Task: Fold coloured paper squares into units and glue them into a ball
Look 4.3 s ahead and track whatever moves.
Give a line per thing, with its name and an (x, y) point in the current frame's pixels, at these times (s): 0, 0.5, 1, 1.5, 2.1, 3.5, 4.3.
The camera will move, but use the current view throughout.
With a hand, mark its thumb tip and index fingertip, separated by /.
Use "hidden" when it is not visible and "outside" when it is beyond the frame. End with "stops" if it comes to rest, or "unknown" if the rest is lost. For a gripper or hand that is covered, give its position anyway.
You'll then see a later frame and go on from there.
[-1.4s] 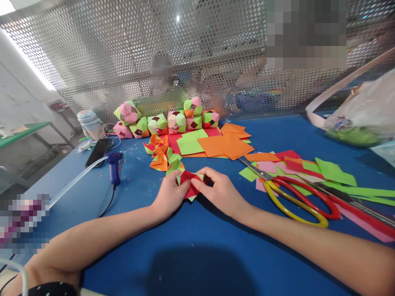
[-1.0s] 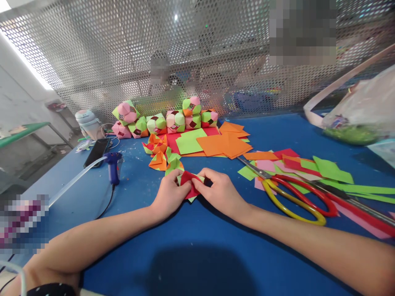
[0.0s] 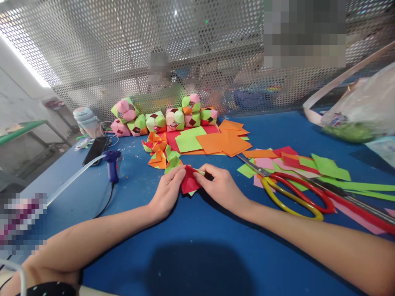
left hand: (185, 170)/(193, 169) (185, 170)/(188, 168) (186, 172)/(189, 167) (186, 175)/(188, 170) (187, 183)/(189, 182) (187, 182)/(187, 178) (186, 178)/(185, 172)

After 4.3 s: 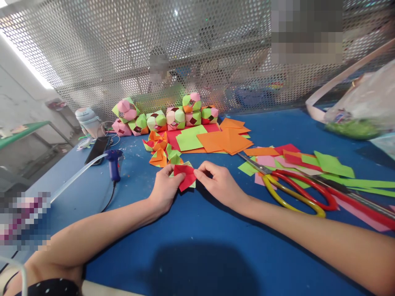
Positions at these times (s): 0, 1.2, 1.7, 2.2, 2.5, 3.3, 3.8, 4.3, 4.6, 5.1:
red and green folded paper unit: (186, 177) (200, 202) (217, 284) (197, 254) (190, 244) (166, 188) (165, 184) (169, 186) (169, 186) (171, 189)
blue hot glue gun: (114, 162) (114, 162) (116, 164) (135, 151) (199, 162) (217, 181) (212, 193) (204, 194) (195, 196) (192, 195)
left hand: (186, 176)/(186, 170) (190, 191)/(193, 193) unknown
right hand: (196, 171)/(201, 179) (164, 155)/(165, 159) (107, 174)/(118, 169) (125, 157)/(128, 164) (185, 171)/(185, 173) (207, 191)/(205, 193) (201, 203)/(201, 201) (200, 205)/(200, 203) (194, 204)/(196, 207) (193, 203)/(196, 207)

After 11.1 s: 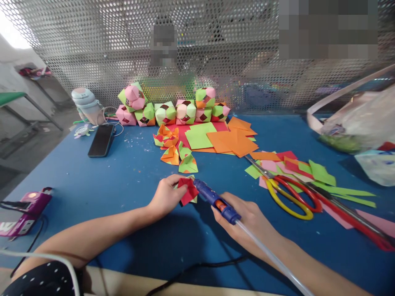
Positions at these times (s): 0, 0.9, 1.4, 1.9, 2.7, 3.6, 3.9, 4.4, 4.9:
red and green folded paper unit: (188, 190) (187, 185) (185, 187) (180, 190) (171, 190) (148, 203) (153, 203) (169, 205) (173, 201)
blue hot glue gun: (216, 201) (223, 193) (219, 195) (212, 195) (206, 192) (150, 162) stops
left hand: (185, 186)/(192, 184) (189, 184)/(190, 180) (182, 186)/(189, 182) (177, 189)/(185, 185) (167, 190)/(174, 186) (150, 202)/(150, 199) (153, 201)/(155, 197) (164, 198)/(168, 196) (169, 192)/(168, 194)
right hand: (216, 209)/(219, 211) (217, 202)/(225, 212) (217, 205)/(222, 212) (212, 207)/(221, 216) (201, 205)/(211, 212) (147, 170)/(146, 165) (166, 189)/(165, 184) (171, 196)/(174, 198) (175, 193)/(178, 196)

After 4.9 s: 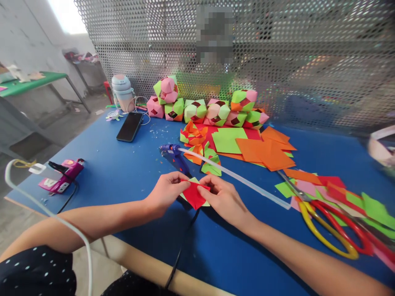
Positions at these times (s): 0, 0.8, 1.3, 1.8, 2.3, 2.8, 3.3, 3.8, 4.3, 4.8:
red and green folded paper unit: (194, 194) (202, 193) (203, 194) (202, 195) (202, 197) (202, 201) (211, 221) (211, 228) (197, 183) (208, 184)
blue hot glue gun: (175, 155) (175, 155) (175, 155) (175, 155) (175, 155) (175, 155) (173, 155) (198, 151) (261, 191) (245, 200)
left hand: (192, 184)/(190, 186) (199, 181)/(196, 185) (199, 182)/(199, 185) (200, 181)/(200, 187) (203, 186)/(199, 188) (201, 190)/(198, 193) (211, 209)/(206, 213) (210, 222)/(204, 213) (199, 184)/(199, 174) (215, 177)/(212, 178)
right hand: (198, 187)/(200, 190) (208, 187)/(203, 188) (203, 184)/(202, 188) (205, 183)/(201, 187) (206, 184)/(202, 189) (205, 187)/(202, 191) (175, 165)/(176, 154) (198, 163)/(196, 164) (254, 201)/(245, 196) (245, 208)/(246, 208)

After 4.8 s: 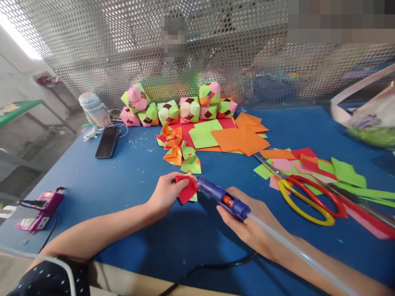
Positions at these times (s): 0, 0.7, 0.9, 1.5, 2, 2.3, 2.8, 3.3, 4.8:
red and green folded paper unit: (187, 188) (188, 190) (189, 191) (189, 191) (189, 191) (190, 192) (190, 192) (190, 192) (205, 212)
blue hot glue gun: (222, 197) (216, 198) (218, 198) (217, 200) (219, 201) (219, 201) (220, 201) (220, 198) (229, 177)
left hand: (192, 180)/(191, 181) (190, 182)/(192, 184) (190, 183)/(192, 185) (190, 184)/(191, 185) (189, 184)/(191, 186) (190, 184)/(191, 186) (190, 184)/(192, 186) (190, 184)/(192, 186) (201, 197)/(203, 197)
right hand: (221, 206)/(222, 206) (220, 206)/(223, 207) (222, 206)/(224, 208) (221, 206)/(224, 209) (222, 206)/(227, 212) (222, 207)/(227, 212) (223, 207)/(226, 212) (223, 205)/(226, 210) (207, 199)/(209, 203)

